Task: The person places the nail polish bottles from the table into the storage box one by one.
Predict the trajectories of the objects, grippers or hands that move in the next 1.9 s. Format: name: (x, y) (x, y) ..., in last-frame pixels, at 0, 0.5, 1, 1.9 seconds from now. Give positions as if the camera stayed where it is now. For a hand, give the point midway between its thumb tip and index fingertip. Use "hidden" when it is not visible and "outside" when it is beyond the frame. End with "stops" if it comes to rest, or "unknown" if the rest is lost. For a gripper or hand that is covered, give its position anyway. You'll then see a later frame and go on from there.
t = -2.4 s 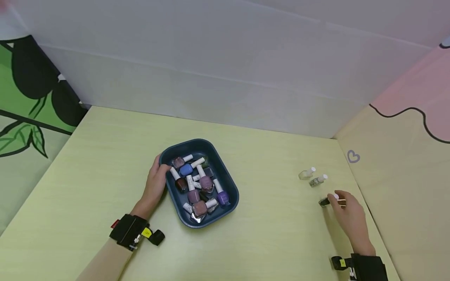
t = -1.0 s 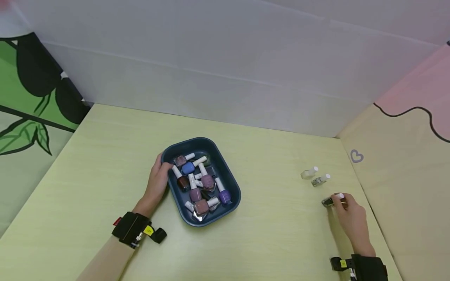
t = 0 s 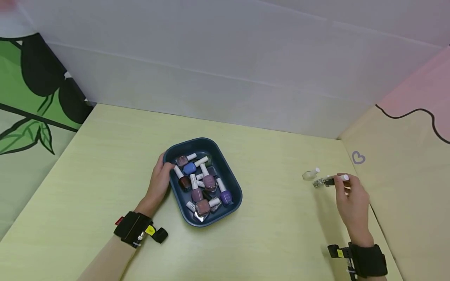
black nail polish bottle with white cap: (334, 180) (309, 164) (288, 155) (231, 146)
right hand: (330, 178) (306, 163) (286, 151) (225, 144)

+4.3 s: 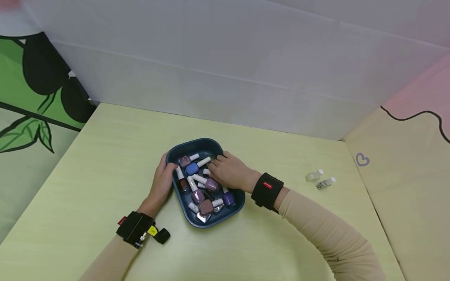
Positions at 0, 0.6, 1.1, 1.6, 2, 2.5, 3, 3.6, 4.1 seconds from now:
right hand: (204, 171) (210, 167) (240, 162) (279, 160) (299, 165) (309, 169) (308, 171) (309, 170) (308, 162)

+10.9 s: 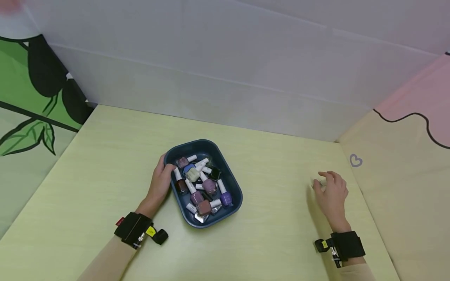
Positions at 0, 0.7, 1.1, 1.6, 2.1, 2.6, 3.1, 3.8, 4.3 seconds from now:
silver glitter nail polish bottle with white cap: (319, 184) (318, 185) (318, 185) (319, 184) (310, 173) (281, 164) (254, 164) (222, 189) (220, 192)
right hand: (310, 178) (313, 180) (313, 179) (316, 176) (309, 166) (280, 157) (250, 157) (213, 178) (209, 182)

